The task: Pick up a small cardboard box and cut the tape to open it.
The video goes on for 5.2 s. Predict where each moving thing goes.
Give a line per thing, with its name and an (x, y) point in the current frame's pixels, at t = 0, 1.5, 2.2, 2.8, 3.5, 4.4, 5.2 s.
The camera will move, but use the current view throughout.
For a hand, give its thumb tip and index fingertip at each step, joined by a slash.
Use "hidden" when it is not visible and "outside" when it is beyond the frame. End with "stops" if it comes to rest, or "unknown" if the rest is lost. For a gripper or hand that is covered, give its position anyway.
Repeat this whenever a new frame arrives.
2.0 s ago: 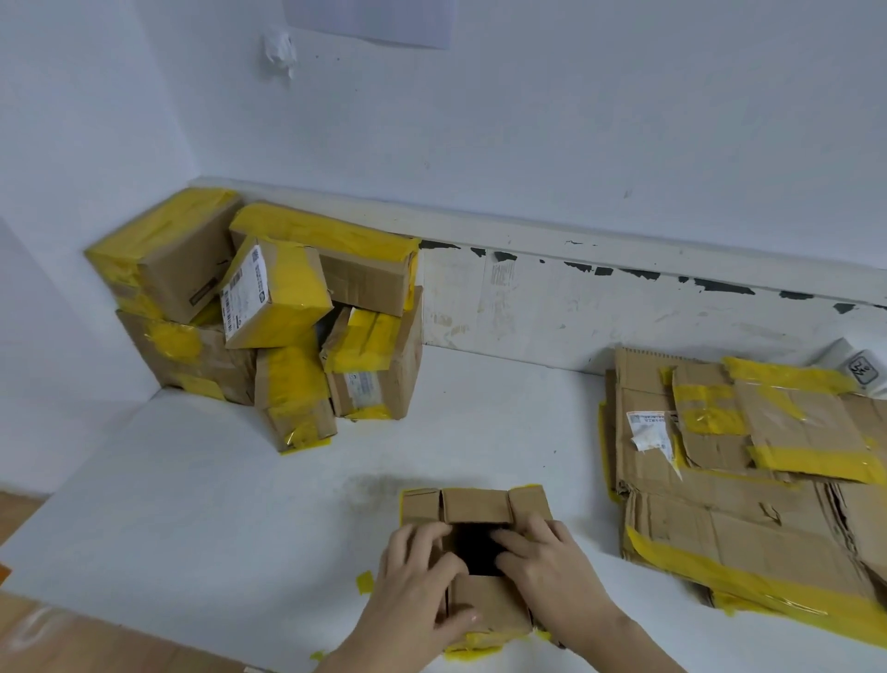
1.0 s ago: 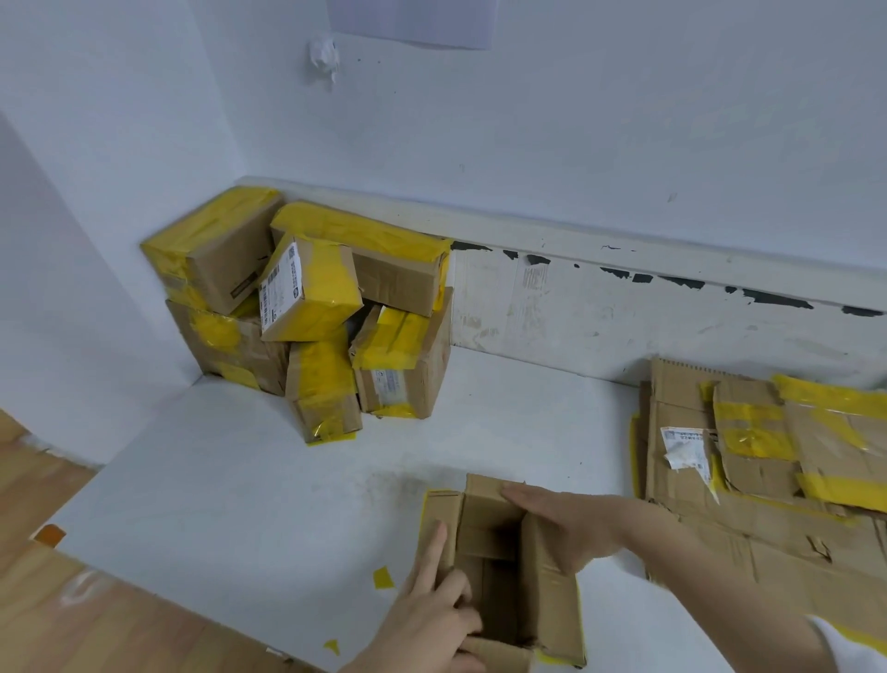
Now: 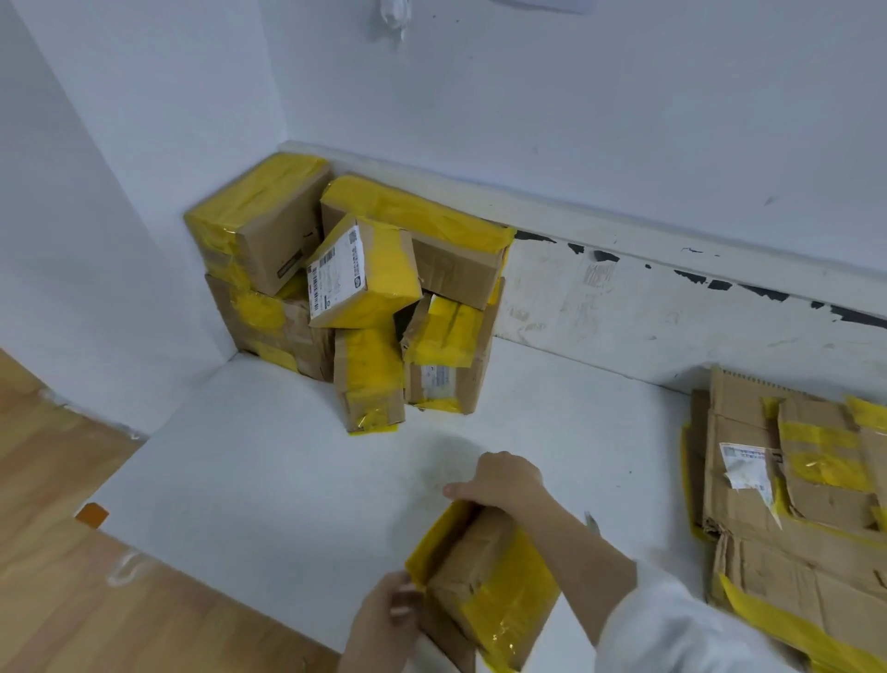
small cardboard box with yellow tape: (485, 583) (524, 531) (507, 534) (515, 535) (516, 550) (518, 524) (512, 540)
black and silver utility knife: (593, 526) (599, 499) (529, 485) (547, 529) hidden (685, 614) (589, 591)
left hand: (420, 610)/(420, 576) (506, 481)/(496, 451) (494, 470)/(496, 455) (494, 467)/(495, 457) (538, 468)/(515, 470) (490, 462)/(525, 424) (515, 469)/(497, 488)
right hand: (442, 483)/(479, 479) (594, 508)/(589, 465) (556, 500)/(532, 470) (561, 539)/(548, 496) (558, 565)/(554, 543) (655, 636)/(656, 580) (600, 588)/(588, 545)

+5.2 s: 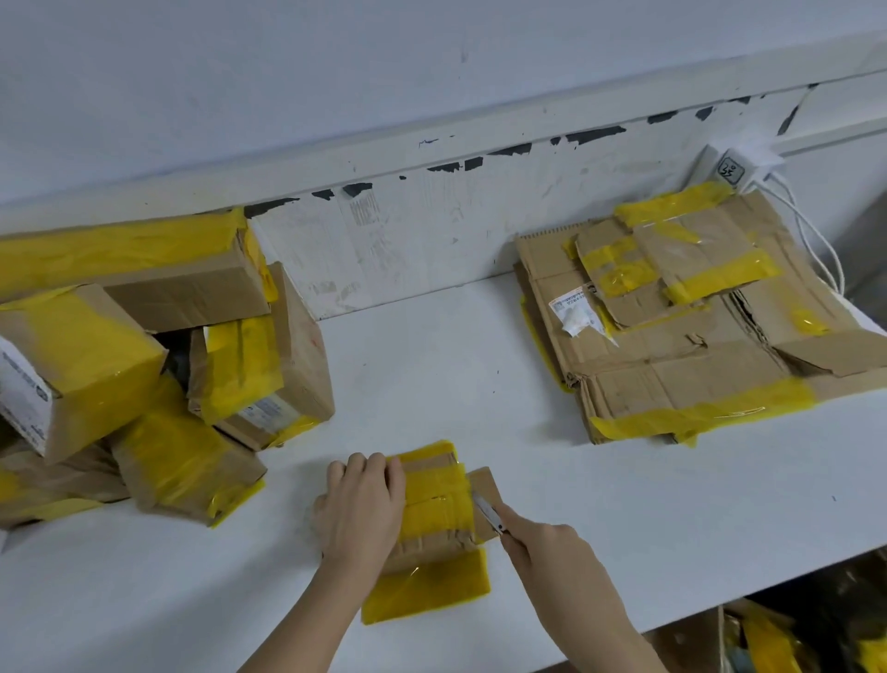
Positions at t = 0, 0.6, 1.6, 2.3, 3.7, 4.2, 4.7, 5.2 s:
small cardboard box with yellow tape: (420, 516) (445, 525) (395, 497) (396, 497) (403, 530) (398, 532) (403, 525) (420, 520)
black and silver utility knife: (496, 520) (511, 533) (471, 477) (461, 493) (487, 460) (496, 545) stops
left hand: (386, 452)/(384, 477) (405, 469)/(372, 424) (383, 466)/(368, 447) (373, 457)/(367, 447) (399, 476)/(338, 435) (376, 485)/(347, 451) (375, 483)/(346, 450) (395, 499)/(340, 442)
right hand: (502, 512)/(478, 479) (471, 544)/(500, 488) (483, 471)/(456, 460) (472, 487)/(447, 470) (497, 541)/(505, 497) (386, 499)/(413, 436) (434, 481)/(428, 422) (436, 497)/(450, 441)

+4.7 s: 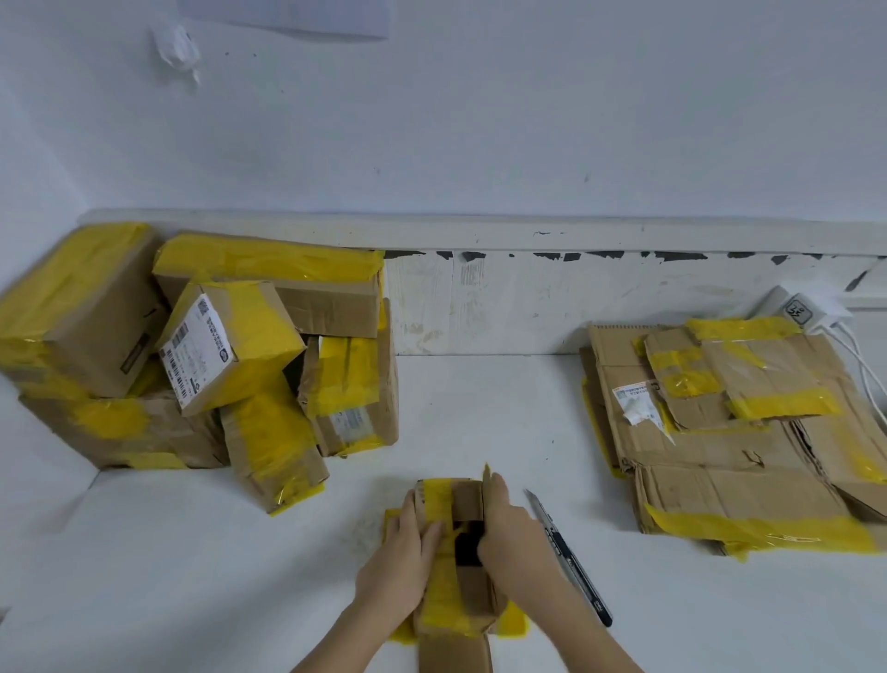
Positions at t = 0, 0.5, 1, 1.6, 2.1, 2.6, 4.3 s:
small cardboard box with yellow tape: (455, 558) (472, 557) (451, 556) (449, 562) (425, 549) (597, 503) hidden
left hand: (438, 510)/(413, 474) (453, 530)/(414, 463) (447, 597)/(432, 596) (435, 613)/(395, 605) (380, 517)/(349, 503) (558, 512)/(560, 432) (248, 372)/(236, 356)
right hand: (492, 522)/(494, 467) (491, 538)/(510, 490) (492, 587)/(472, 504) (482, 478)/(522, 490) (470, 473)/(476, 476) (653, 445)/(674, 489) (516, 324)/(511, 319)

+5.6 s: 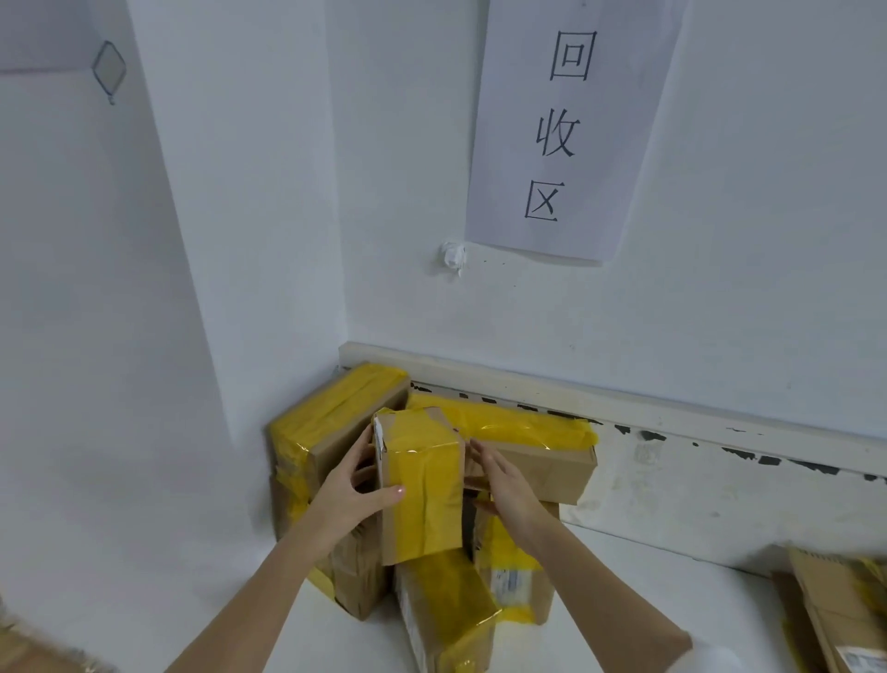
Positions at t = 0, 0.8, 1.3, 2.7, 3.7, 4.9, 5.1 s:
small yellow-taped box with white label: (419, 483) (449, 571) outside outside outside outside outside
left hand: (418, 492)/(380, 416) (442, 650)/(407, 498) outside/(538, 630) outside outside outside outside
right hand: (476, 448)/(463, 435) (469, 474)/(477, 419) outside outside/(606, 666) outside outside outside

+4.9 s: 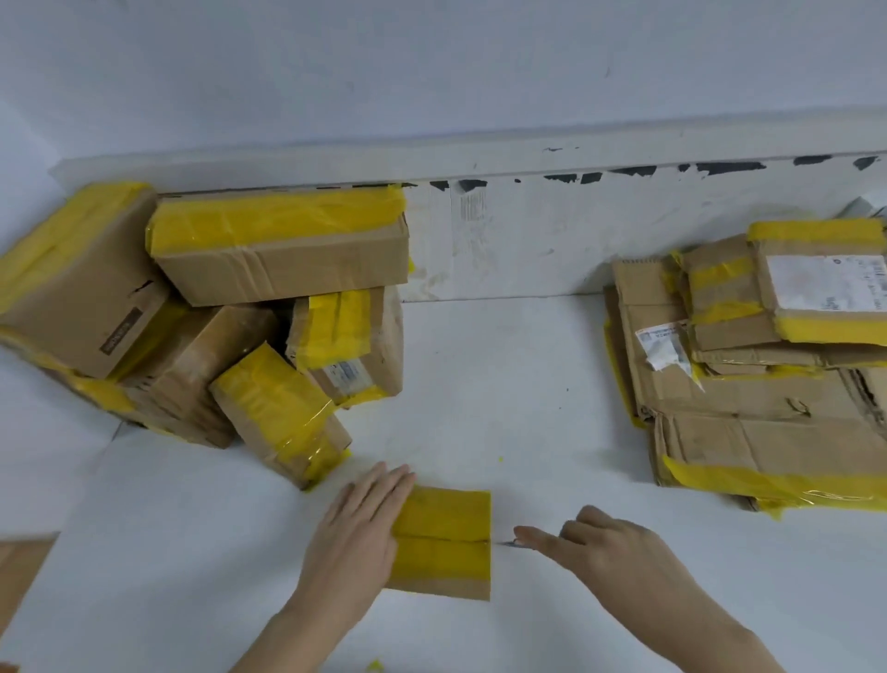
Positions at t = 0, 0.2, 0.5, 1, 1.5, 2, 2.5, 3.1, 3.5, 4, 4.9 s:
black and silver utility knife: (518, 544) (574, 524) (522, 517) (506, 512) (515, 538) (550, 560) (490, 498) (402, 463) (522, 477) (503, 526) (498, 550)
left hand: (379, 528)/(405, 475) (403, 498)/(393, 509) (401, 487)/(392, 497) (396, 486)/(388, 495) (398, 486)/(386, 503) (401, 485)/(390, 509) (391, 514)/(367, 469) (429, 547)/(367, 490) (434, 602)/(401, 532) (416, 517)/(397, 483) (408, 508)/(406, 488)
right hand: (616, 626)/(531, 532) (580, 544)/(559, 524) (526, 516)/(495, 500) (520, 506)/(486, 485) (524, 536)/(486, 512) (550, 549)/(520, 524) (461, 517)/(474, 449) (396, 477)/(374, 430) (516, 460)/(496, 425) (514, 523)/(476, 496) (509, 558)/(478, 509)

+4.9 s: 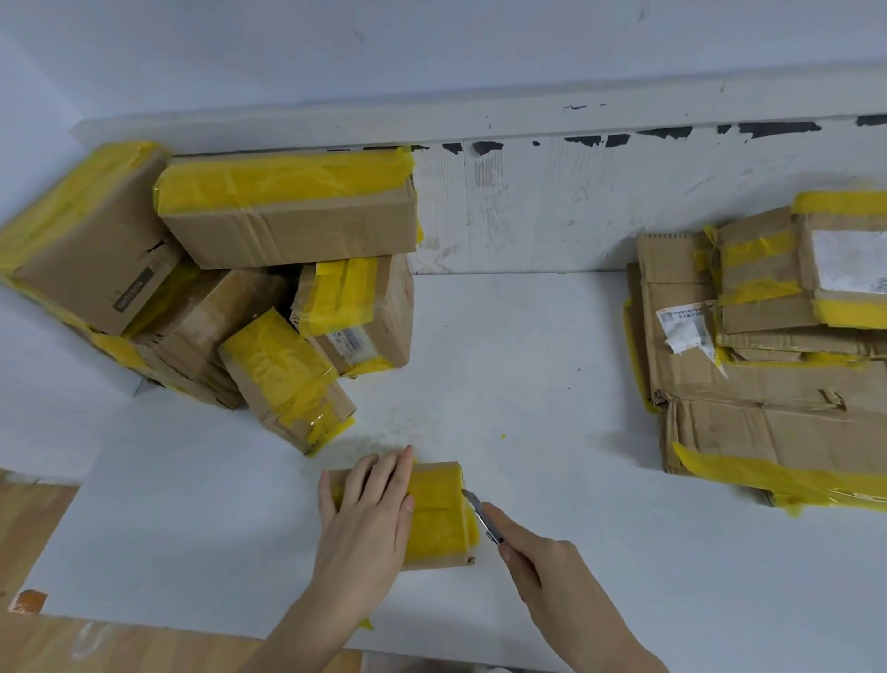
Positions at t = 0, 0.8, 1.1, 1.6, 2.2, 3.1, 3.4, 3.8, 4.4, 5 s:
small yellow-taped box with white label: (407, 516) (409, 518) (406, 536) (399, 539) (431, 552) (438, 544) (449, 535) (430, 532) (436, 510) (465, 506)
black and silver utility knife: (488, 525) (509, 586) (572, 517) (455, 457) (452, 465) (522, 474) (481, 428) (476, 396) (521, 456) (511, 441)
left hand: (401, 477)/(403, 458) (400, 475)/(403, 461) (408, 478)/(390, 459) (366, 474)/(370, 496) (394, 525)/(394, 514) (375, 507)/(368, 464) (386, 528)/(374, 453) (349, 507)/(313, 426) (406, 512)/(402, 482) (429, 523)/(428, 485)
right hand: (499, 533)/(471, 483) (523, 576)/(478, 623) (555, 525)/(549, 504) (415, 486)/(447, 478) (416, 519)/(460, 484) (480, 487)/(506, 498) (459, 495)/(462, 483) (457, 499)/(450, 466) (514, 385)/(462, 441) (474, 486)/(480, 449)

